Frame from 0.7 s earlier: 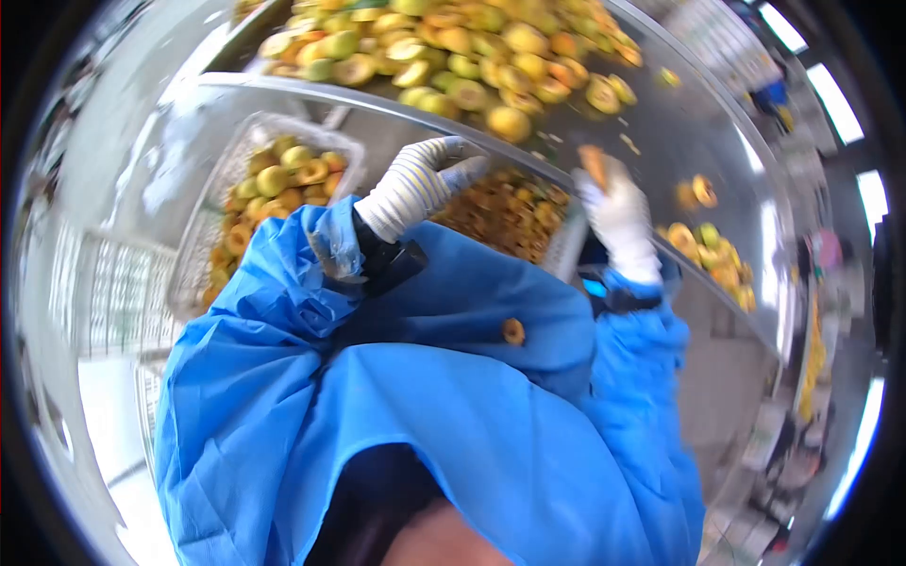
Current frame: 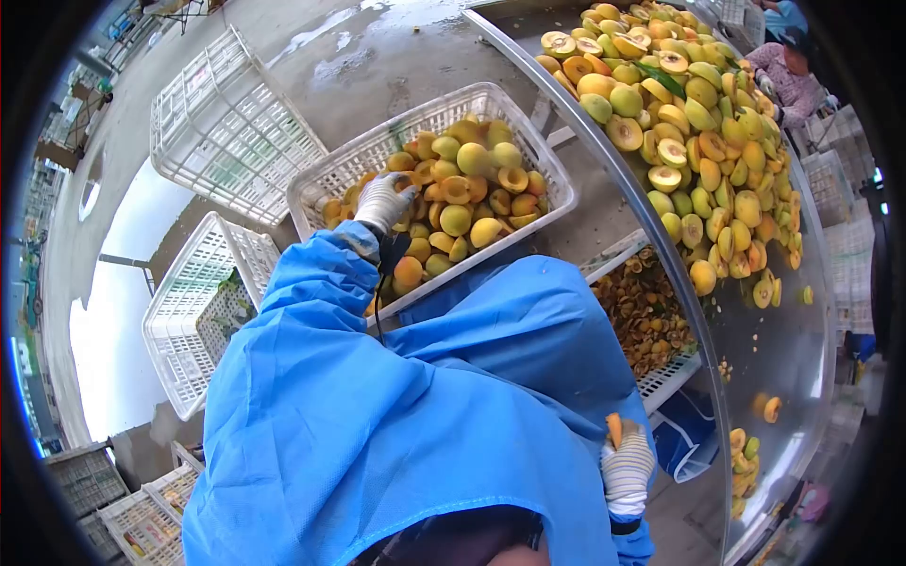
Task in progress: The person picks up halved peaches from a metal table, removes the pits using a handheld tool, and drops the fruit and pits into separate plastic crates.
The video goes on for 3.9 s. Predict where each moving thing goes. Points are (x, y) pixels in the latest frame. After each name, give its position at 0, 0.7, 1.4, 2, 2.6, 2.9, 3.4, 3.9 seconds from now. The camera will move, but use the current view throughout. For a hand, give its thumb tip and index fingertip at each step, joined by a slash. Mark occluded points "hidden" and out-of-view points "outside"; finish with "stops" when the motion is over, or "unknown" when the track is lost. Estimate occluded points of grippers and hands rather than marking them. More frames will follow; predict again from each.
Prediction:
wooden-handled pitting tool: (614, 429) (670, 389) (673, 360) (706, 362) (710, 359) (701, 363) (679, 353) (680, 366)
yellow-green peach half: hidden hidden hidden (705, 263) (709, 346) (696, 327) (700, 338) (697, 347)
left hand: (418, 191)/(408, 177) (420, 224)/(424, 217) (639, 113)/(638, 77) (706, 214)/(724, 248) (717, 338)/(724, 329) (711, 284)/(717, 306) (719, 307)/(715, 320) (718, 327)/(708, 330)
right hand: (610, 440)/(623, 426) (654, 392)/(669, 377) (654, 362)/(667, 356) (690, 369)/(705, 355) (698, 368)/(694, 354) (692, 373)/(700, 362) (666, 363)/(675, 357) (680, 372)/(666, 363)

